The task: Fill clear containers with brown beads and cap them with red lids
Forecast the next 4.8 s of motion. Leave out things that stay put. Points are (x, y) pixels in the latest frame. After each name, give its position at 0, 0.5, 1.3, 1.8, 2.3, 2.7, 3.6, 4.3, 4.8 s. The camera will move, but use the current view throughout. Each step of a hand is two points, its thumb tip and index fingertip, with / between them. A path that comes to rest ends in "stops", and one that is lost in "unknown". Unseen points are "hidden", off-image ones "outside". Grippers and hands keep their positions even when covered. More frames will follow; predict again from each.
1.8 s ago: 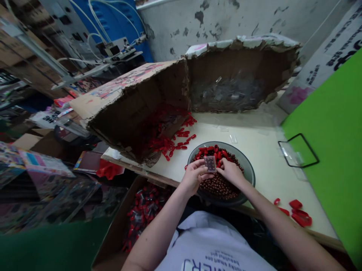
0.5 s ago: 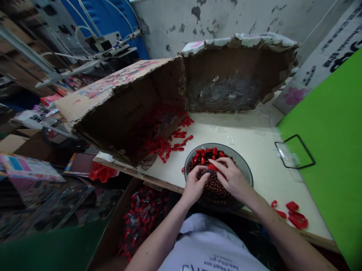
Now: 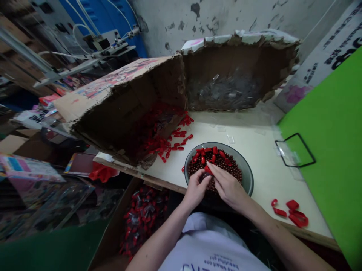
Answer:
clear plastic container: (206, 175) (207, 177) (213, 185) (223, 193) (222, 202) (190, 192) hidden hidden hidden
red plastic lid: (209, 170) (211, 173) (216, 179) (229, 190) (229, 203) (195, 187) hidden hidden hidden
clear plastic container: (230, 139) (230, 139) (230, 139) (230, 139) (230, 139) (230, 139) (231, 136) (219, 177) (212, 172)
left hand: (213, 176)/(213, 173) (212, 177)/(214, 175) (216, 179)/(215, 182) (228, 190)/(228, 196) (225, 188)/(220, 206) (189, 179)/(190, 193) (163, 186)/(158, 179) (194, 179)/(192, 168) (195, 179)/(194, 166)
right hand: (216, 178)/(207, 162) (219, 183)/(211, 166) (232, 161)/(219, 154) (232, 158)/(213, 154) (223, 169)/(204, 163) (224, 163)/(215, 159) (229, 135)/(232, 136) (221, 179)/(220, 181) (211, 176)/(211, 172)

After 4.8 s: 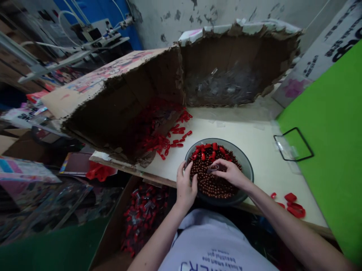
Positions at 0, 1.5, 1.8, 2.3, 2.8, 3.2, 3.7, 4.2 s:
clear plastic container: (213, 169) (201, 168) (205, 170) (212, 174) (212, 177) (216, 186) (214, 179) (214, 178)
red plastic lid: hidden (215, 157) (224, 155) (225, 170) (219, 165) (222, 173) (218, 175) (219, 173)
left hand: (196, 176)/(194, 163) (201, 172)/(201, 163) (202, 167)/(207, 162) (213, 175)/(216, 169) (215, 178)/(219, 173) (218, 184)/(221, 182) (218, 175)/(218, 174) (215, 173)/(217, 170)
right hand: (212, 172)/(212, 169) (213, 162)/(214, 159) (224, 159)/(223, 156) (222, 175)/(222, 175) (218, 178)/(222, 172) (219, 184)/(223, 179) (220, 177)/(219, 171) (221, 169)/(213, 160)

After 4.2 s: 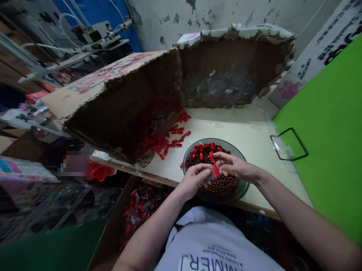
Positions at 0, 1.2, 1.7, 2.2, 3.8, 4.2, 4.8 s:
red plastic lid: (215, 171) (217, 178) hidden hidden hidden hidden hidden
bunch of empty clear containers: hidden hidden hidden hidden (221, 110) (220, 121) (254, 140)
left hand: (212, 171)/(214, 169) (214, 167)/(211, 178) (130, 200)/(132, 205) (161, 163)/(157, 159) (197, 130)/(196, 124) stops
right hand: (218, 167)/(211, 159) (212, 161)/(211, 172) (220, 150)/(219, 151) (229, 126)/(229, 125) (224, 103)/(227, 104) (208, 114)/(206, 109) (238, 146)/(233, 139)

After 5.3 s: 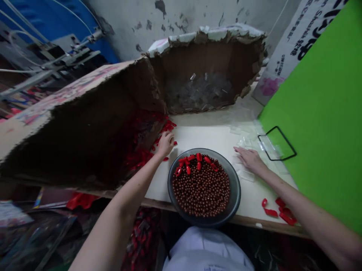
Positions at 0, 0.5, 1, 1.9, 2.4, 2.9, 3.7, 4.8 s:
clear plastic container: hidden (252, 154) (217, 177) (196, 186) (196, 182) (191, 179) (190, 178) (192, 190)
clear plastic container: hidden hidden (209, 186) (161, 181) (161, 184) (162, 188) stops
left hand: (174, 138)/(176, 136) (236, 176)/(232, 168) (216, 187)/(214, 186) (164, 181)/(162, 179) (174, 183)/(174, 174) (187, 189)/(190, 176) (186, 180)/(190, 175) (191, 193)/(195, 184)
right hand: (239, 156)/(234, 148) (262, 154)/(261, 145) (227, 169)/(224, 165) (196, 189)/(195, 185) (198, 187)/(196, 178) (195, 184)/(193, 169) (197, 188)/(193, 168) (203, 178)/(201, 170)

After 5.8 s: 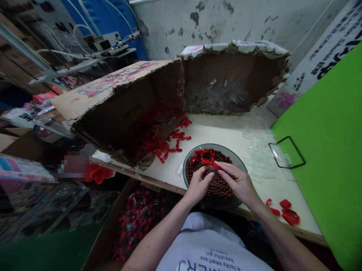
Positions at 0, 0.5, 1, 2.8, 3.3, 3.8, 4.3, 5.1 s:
clear plastic container: (211, 172) (212, 174) (215, 174) (224, 187) (219, 195) hidden hidden hidden
red plastic lid: (216, 167) (216, 169) (219, 169) (229, 180) (224, 192) hidden hidden hidden
left hand: (215, 173)/(216, 168) (215, 173)/(218, 171) (218, 174)/(220, 170) (227, 177)/(224, 180) (222, 181)/(219, 192) (130, 197)/(131, 201) (168, 176)/(163, 168) (193, 170)/(194, 160)
right hand: (220, 172)/(215, 163) (220, 175)/(217, 163) (225, 173)/(223, 165) (218, 158)/(213, 160) (214, 168)/(201, 171) (252, 170)/(252, 168) (255, 173)/(253, 169) (215, 180)/(210, 182)

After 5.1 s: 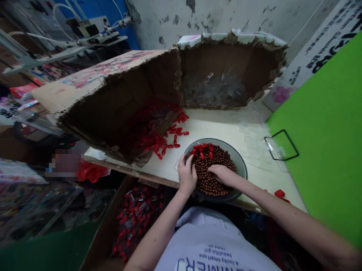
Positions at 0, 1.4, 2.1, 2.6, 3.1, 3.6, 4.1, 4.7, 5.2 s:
clear plastic container: hidden (216, 155) (200, 159) (208, 166) (212, 169) (214, 174) (214, 175) (219, 187) (178, 182)
red plastic lid: hidden hidden (213, 147) (214, 155) (214, 159) (215, 164) (218, 167) (225, 186) (182, 176)
left hand: (192, 165)/(193, 155) (223, 166)/(219, 154) (202, 163)/(200, 159) (210, 164)/(209, 163) (216, 166)/(215, 164) (216, 168)/(217, 168) (216, 170)/(219, 171) (220, 173)/(217, 189) (176, 172)/(177, 183)
right hand: (214, 174)/(209, 176) (219, 165)/(216, 166) (211, 149)/(213, 148) (218, 158)/(212, 151) (220, 164)/(213, 156) (222, 171)/(214, 161) (222, 161)/(215, 159) (217, 157)/(200, 161) (241, 152)/(230, 151)

